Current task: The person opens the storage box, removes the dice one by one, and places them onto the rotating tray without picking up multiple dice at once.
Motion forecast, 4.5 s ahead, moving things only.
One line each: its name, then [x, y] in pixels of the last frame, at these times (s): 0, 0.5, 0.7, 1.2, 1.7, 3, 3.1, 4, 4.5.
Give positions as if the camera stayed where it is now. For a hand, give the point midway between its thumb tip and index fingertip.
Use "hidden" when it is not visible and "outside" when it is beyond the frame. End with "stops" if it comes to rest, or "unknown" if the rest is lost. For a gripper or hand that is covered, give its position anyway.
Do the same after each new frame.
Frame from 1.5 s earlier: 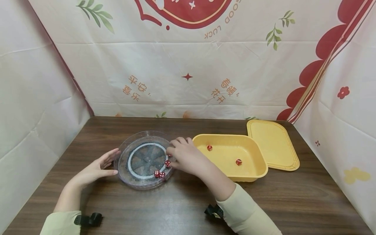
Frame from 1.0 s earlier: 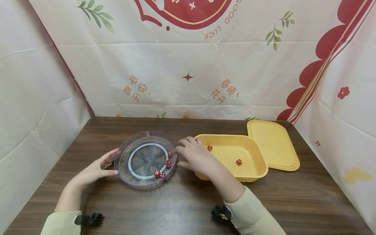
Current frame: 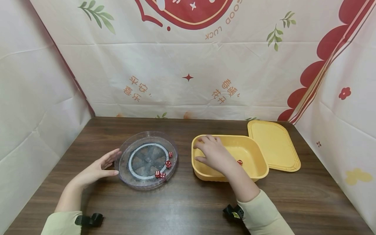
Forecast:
right hand: [201, 154] [209, 152] [211, 152] [214, 151] [215, 152] [219, 156] [219, 157] [218, 156] [216, 155]

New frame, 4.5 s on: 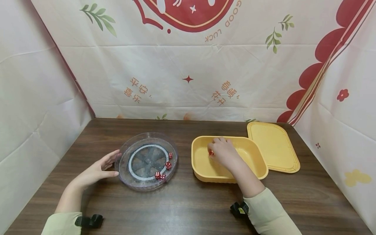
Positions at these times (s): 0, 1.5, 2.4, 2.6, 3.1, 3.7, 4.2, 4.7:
red die with white dots: [211, 153] [196, 149] [177, 150] [173, 150] [165, 152] [159, 156] [151, 161] [151, 161]
right hand: [216, 155] [200, 152] [182, 153] [177, 153] [169, 155] [164, 159] stops

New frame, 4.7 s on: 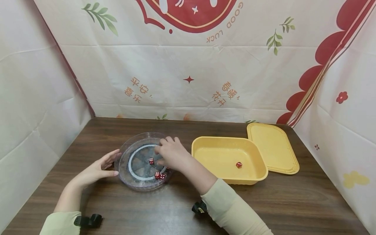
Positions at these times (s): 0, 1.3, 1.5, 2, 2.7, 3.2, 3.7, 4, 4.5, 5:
right hand: [162, 159] [179, 159] [181, 159] [190, 161] [204, 159] [212, 159] [221, 159] [226, 160] [232, 161] [239, 161]

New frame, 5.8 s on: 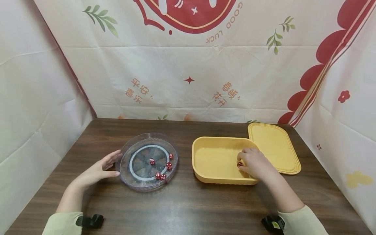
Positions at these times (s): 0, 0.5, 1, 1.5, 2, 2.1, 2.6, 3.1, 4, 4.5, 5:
red die with white dots: [240, 165] [239, 165] [239, 164] [238, 161] [233, 157] [232, 157] [224, 154] [213, 151] [189, 151] [176, 153] [167, 156]
right hand: [245, 165] [246, 166] [246, 165] [245, 163] [240, 160] [239, 160] [230, 157] [219, 153] [196, 153] [183, 155] [174, 158]

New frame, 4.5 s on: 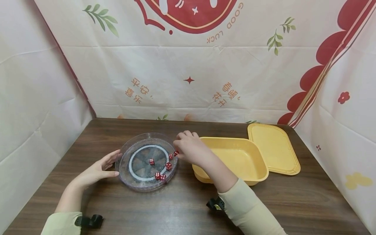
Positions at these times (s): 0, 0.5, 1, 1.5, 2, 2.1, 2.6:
red die with white dots: [176, 153] [167, 156] [162, 158] [160, 159] [159, 169] stops
right hand: [183, 155] [174, 158] [168, 160] [165, 161] stops

